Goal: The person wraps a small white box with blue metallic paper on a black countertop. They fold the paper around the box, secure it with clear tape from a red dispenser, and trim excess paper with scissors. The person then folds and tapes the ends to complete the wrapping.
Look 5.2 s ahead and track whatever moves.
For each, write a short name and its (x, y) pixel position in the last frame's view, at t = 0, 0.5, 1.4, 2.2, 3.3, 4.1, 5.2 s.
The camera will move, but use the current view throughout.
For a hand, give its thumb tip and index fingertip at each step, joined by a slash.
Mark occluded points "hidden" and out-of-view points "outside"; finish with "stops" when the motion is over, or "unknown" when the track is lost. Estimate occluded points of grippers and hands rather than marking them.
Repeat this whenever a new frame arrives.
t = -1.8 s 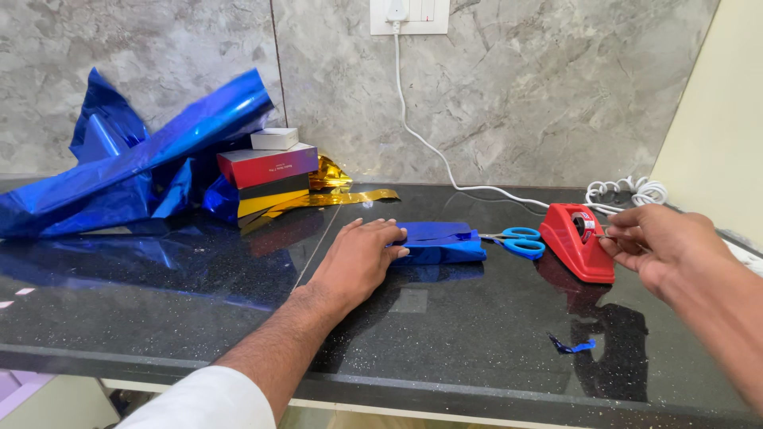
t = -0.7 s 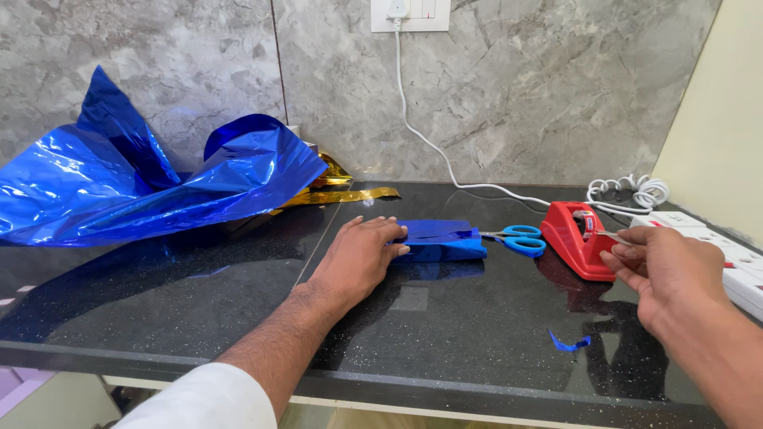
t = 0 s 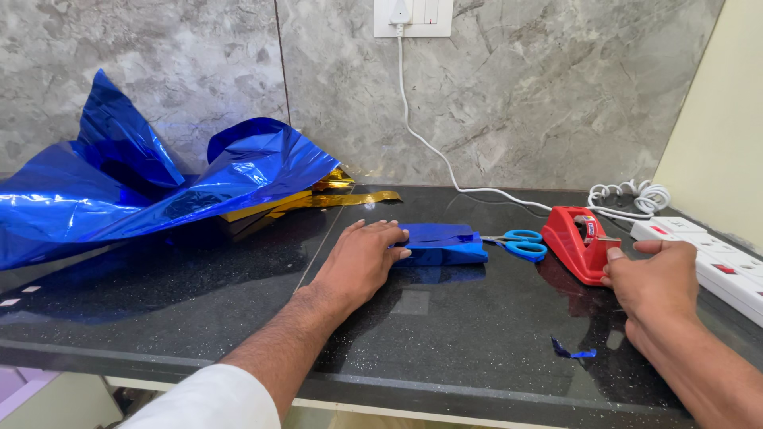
piece of clear tape: (610, 244) (606, 251) (502, 222) (432, 226) (431, 235) (423, 240) (429, 244)
left hand: (405, 251)/(404, 236) (405, 251)/(404, 236) (406, 261)/(403, 248) (403, 262)/(419, 222) (404, 261)/(417, 244) (402, 261)/(412, 244) (398, 267)/(422, 238)
right hand: (613, 252)/(644, 249) (606, 258)/(642, 253) (532, 221)/(530, 215) (463, 223)/(459, 212) (447, 228)/(446, 228) (436, 234)/(438, 236) (457, 221)/(452, 231)

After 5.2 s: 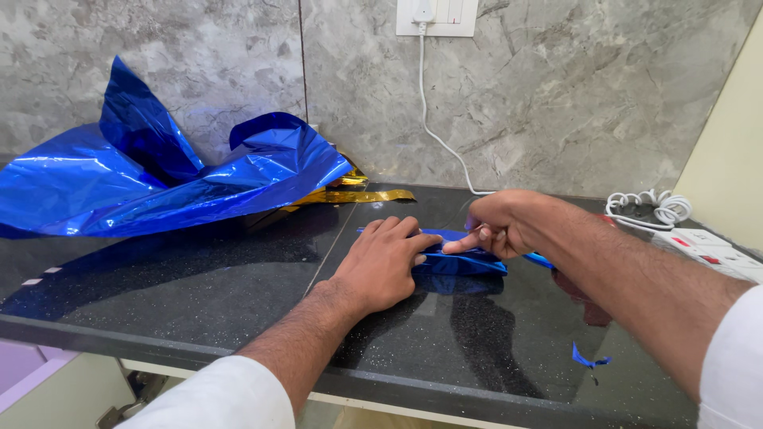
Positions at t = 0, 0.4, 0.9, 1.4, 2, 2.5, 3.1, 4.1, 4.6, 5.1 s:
left hand: (412, 268)/(437, 240) (414, 268)/(441, 240) (416, 263)/(446, 243) (402, 264)/(455, 256) (418, 261)/(427, 244) (419, 262)/(427, 245) (427, 264)/(423, 252) (424, 263)/(416, 246) stops
right hand: (472, 224)/(467, 234) (477, 227)/(472, 233) (477, 235)/(478, 245) (475, 209)/(486, 215) (447, 268)/(445, 245) (442, 268)/(440, 240) (450, 264)/(454, 254) (531, 245)/(539, 250) (630, 236)/(639, 242) (627, 245)/(626, 244)

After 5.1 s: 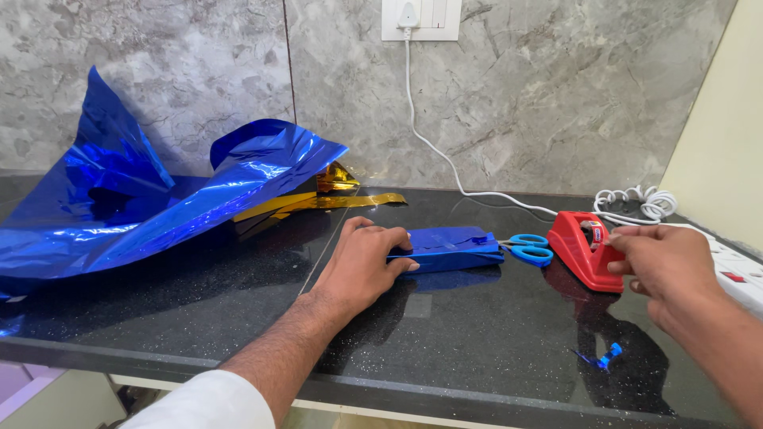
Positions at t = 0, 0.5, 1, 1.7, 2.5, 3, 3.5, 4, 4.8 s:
piece of clear tape: hidden hidden (603, 229) (613, 236) (613, 236) (612, 240) (617, 248) stops
right hand: (614, 240)/(613, 239) (602, 241)/(609, 228) (606, 229)/(620, 229) (639, 229)/(643, 231) (630, 228)/(640, 235) (634, 249)/(629, 252) (631, 269)/(627, 266) (629, 268)/(621, 265) (621, 264)/(612, 264)

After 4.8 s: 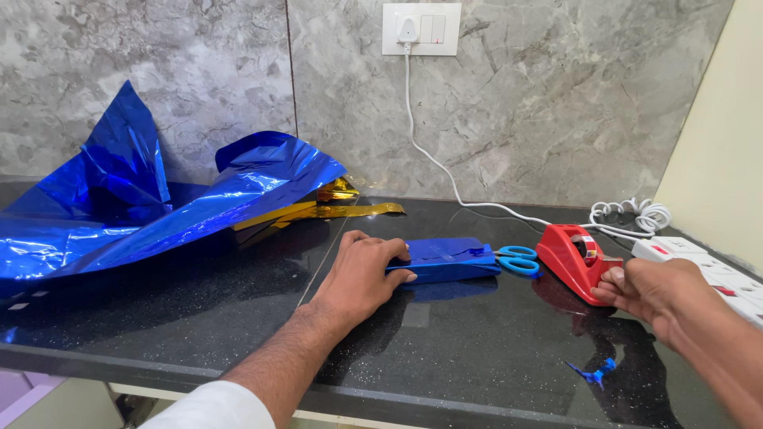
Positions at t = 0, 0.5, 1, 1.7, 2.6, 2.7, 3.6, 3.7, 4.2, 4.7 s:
piece of clear tape: (613, 266) (611, 265) (609, 281) (501, 262) (419, 241) (418, 240) (420, 244) (422, 245) (419, 251) (418, 257)
right hand: (618, 277)/(608, 277) (615, 275)/(605, 274) (625, 282)/(654, 270) (513, 262)/(526, 243) (425, 261)/(428, 224) (425, 247)/(430, 221) (424, 253)/(433, 218) (426, 247)/(433, 215) (428, 254)/(431, 222) (425, 250)/(428, 223)

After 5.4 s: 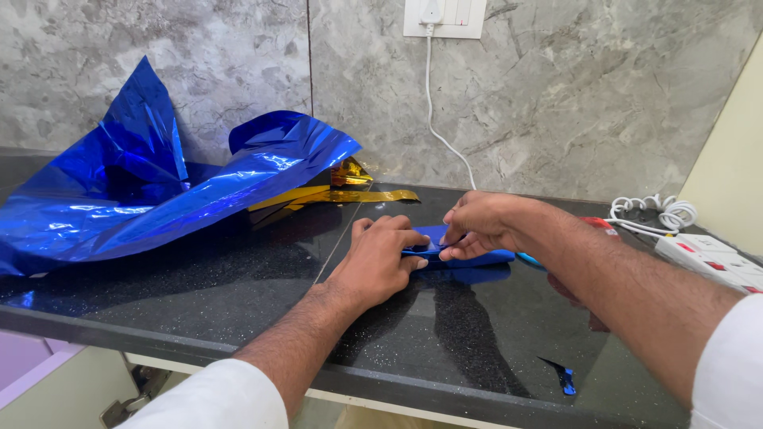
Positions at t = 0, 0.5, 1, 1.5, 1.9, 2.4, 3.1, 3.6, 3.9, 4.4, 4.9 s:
left hand: (422, 263)/(426, 244) (421, 266)/(427, 253) (420, 267)/(410, 213) (421, 266)/(420, 240) (409, 243)/(401, 221) (425, 256)/(419, 237) (421, 267)/(427, 241) stops
right hand: (450, 237)/(450, 222) (456, 224)/(450, 224) (434, 258)/(426, 240) (457, 261)/(462, 256) (477, 250)/(480, 242) (444, 268)/(445, 226) (516, 243)/(517, 235) (644, 245)/(653, 243) (632, 252)/(637, 259) (619, 245)/(626, 258) (614, 244)/(614, 244)

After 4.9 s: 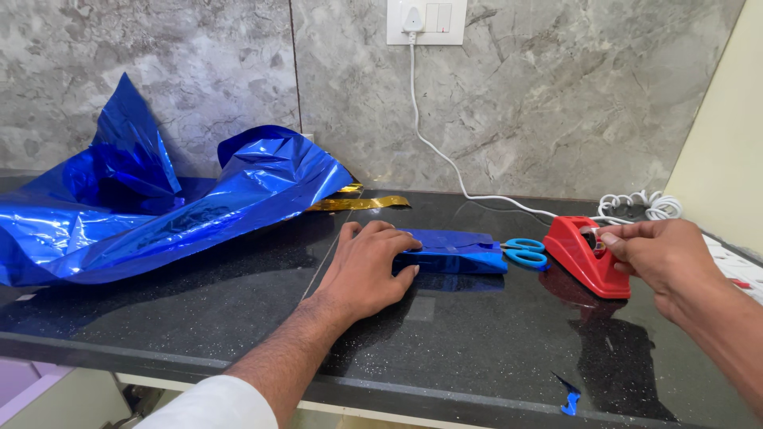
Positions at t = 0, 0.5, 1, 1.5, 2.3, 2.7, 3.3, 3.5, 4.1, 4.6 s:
piece of clear tape: hidden hidden (607, 237) (612, 238) (619, 244) (626, 250) (628, 260) (622, 275) (552, 266) (420, 242)
left hand: (413, 271)/(416, 245) (412, 272)/(415, 246) (411, 272)/(416, 244) (411, 272)/(416, 245) (411, 272)/(416, 245) (413, 272)/(416, 245) (412, 272)/(415, 246) (412, 270)/(417, 244) (413, 264)/(414, 241) (414, 242)/(409, 243)
right hand: (603, 239)/(603, 239) (612, 241)/(622, 229) (616, 239)/(624, 238) (625, 241)/(633, 240) (636, 236)/(638, 242) (650, 243)/(642, 250) (632, 265)/(650, 262) (620, 273)/(625, 277) (584, 256)/(580, 248) (441, 239)/(437, 214)

